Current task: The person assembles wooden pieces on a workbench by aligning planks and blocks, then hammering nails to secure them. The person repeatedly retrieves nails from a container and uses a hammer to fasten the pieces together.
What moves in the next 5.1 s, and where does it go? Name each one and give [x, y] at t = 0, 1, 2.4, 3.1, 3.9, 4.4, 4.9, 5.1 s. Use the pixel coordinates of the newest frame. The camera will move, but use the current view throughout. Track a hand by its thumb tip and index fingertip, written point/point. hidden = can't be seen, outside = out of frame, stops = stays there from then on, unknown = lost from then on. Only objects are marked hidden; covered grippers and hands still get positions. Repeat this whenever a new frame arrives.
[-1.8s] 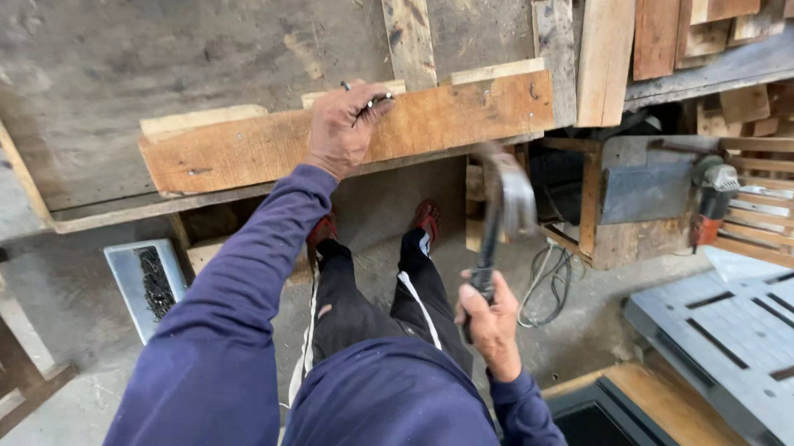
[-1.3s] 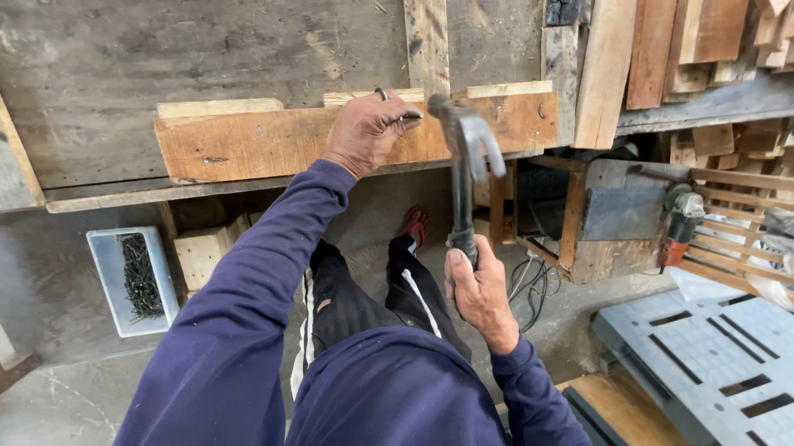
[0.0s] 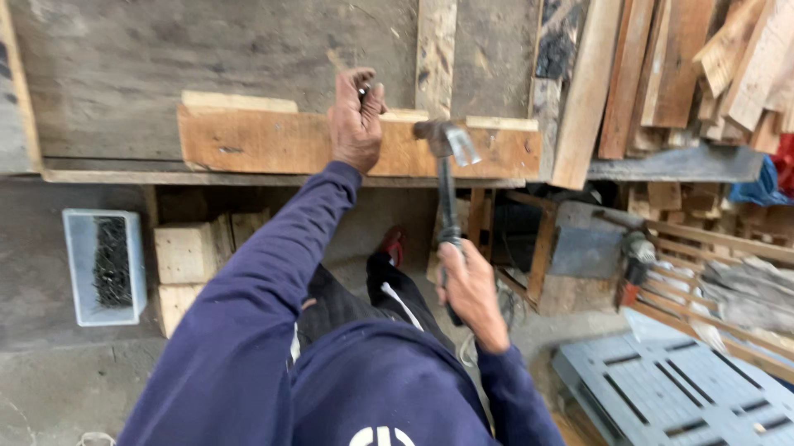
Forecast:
claw hammer with black grip: [448, 211] [446, 210] [412, 217] [468, 184] [431, 217] [422, 212] [413, 218] [651, 257]
bunch of dark nails: [362, 84] [360, 78] [351, 142] [304, 80] [302, 80] [295, 69] stops
left hand: [378, 85]/[370, 74] [368, 71]/[365, 61] [368, 151]/[370, 139] [312, 65]/[312, 62] [311, 63]/[309, 62] [300, 59]/[294, 54] [299, 58]/[294, 45] [301, 59]/[294, 42]
right hand: [451, 245]/[447, 256] [444, 237]/[438, 244] [415, 263]/[415, 267] [459, 230]/[443, 232] [428, 244]/[422, 256] [433, 246]/[425, 254] [432, 248]/[429, 253] [603, 287]/[565, 252]

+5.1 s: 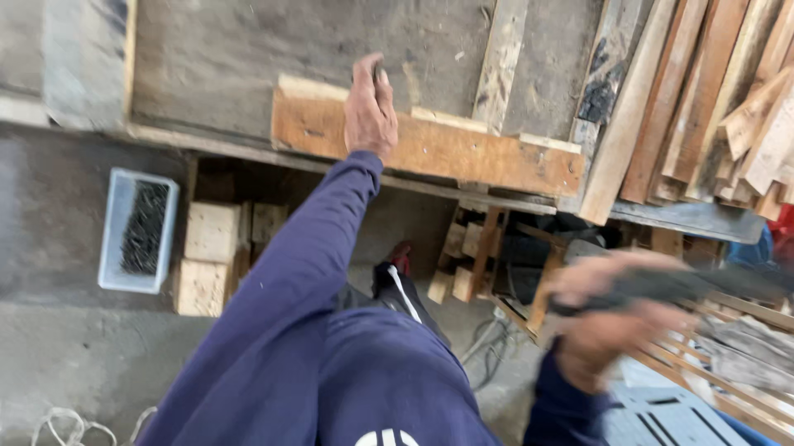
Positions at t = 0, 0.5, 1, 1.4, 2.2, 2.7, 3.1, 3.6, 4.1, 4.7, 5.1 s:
claw hammer with black grip: [695, 285] [460, 224] [568, 152] [596, 133] stops
wooden plank with three blocks attached: [427, 146] [427, 146] [427, 146] [430, 152] [449, 111] outside outside outside outside hidden hidden
bunch of dark nails: [377, 71] [381, 78] [378, 109] hidden hidden hidden hidden hidden outside [502, 129] [475, 166]
left hand: [384, 67]/[381, 51] [389, 80]/[388, 70] [394, 101]/[381, 101] [401, 121]/[371, 120] [439, 82]/[422, 77] outside outside outside outside [491, 108]/[508, 109] [458, 134]/[476, 140]
right hand: [647, 308]/[611, 273] [442, 258]/[435, 267] [561, 185]/[575, 185] [549, 168]/[561, 146] [522, 159]/[493, 164] outside outside outside outside [542, 107]/[552, 65] [496, 169]/[481, 137]

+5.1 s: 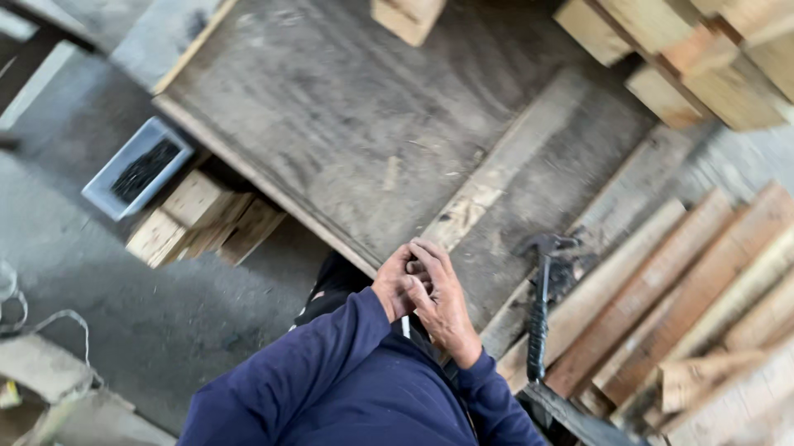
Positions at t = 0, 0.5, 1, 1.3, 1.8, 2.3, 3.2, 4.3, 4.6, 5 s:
bunch of dark nails: [416, 270] [365, 270] hidden hidden hidden hidden hidden hidden hidden hidden
pale wooden block: hidden hidden hidden hidden hidden hidden [273, 225] [265, 279] [240, 278] [308, 154]
pale wooden block: hidden hidden hidden hidden hidden hidden [280, 243] [312, 286] [328, 325] [387, 212]
left hand: [417, 236]/[427, 250] [357, 244]/[365, 252] [101, 177]/[115, 184] [92, 208]/[73, 209] [242, 278]/[238, 283] [239, 258]/[231, 259] [262, 244]/[273, 235] [271, 296]/[270, 250] [243, 320]/[260, 258] [308, 214]/[356, 150]
right hand: [410, 280]/[412, 248] [343, 281]/[339, 256] [169, 245]/[183, 237] [200, 257]/[214, 254] [272, 258]/[280, 258] [267, 214]/[267, 205] [275, 222]/[286, 216] [314, 272]/[337, 255] [342, 338]/[386, 301] [402, 218]/[437, 214]

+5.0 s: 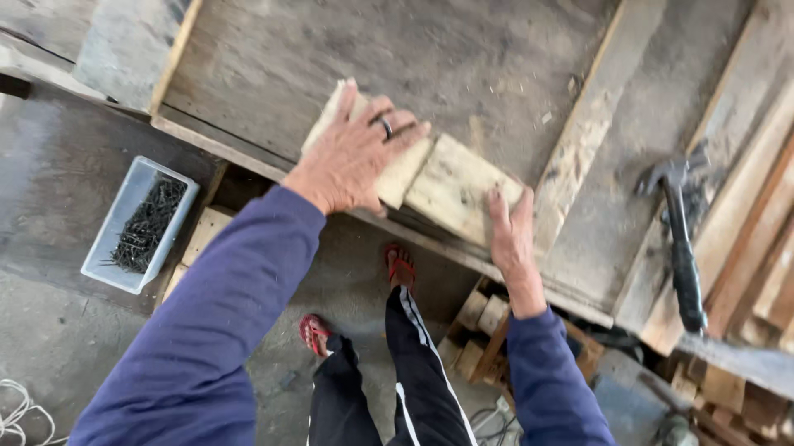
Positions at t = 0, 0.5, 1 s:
pale wooden block: [366, 146] [365, 152] [383, 133]
pale wooden block: [462, 192] [469, 199] [473, 174]
left hand: [382, 221]/[429, 122] [390, 215]/[439, 136] [432, 148]/[461, 119]
right hand: [492, 192]/[518, 177] [507, 197]/[512, 176] [447, 221]/[490, 142]

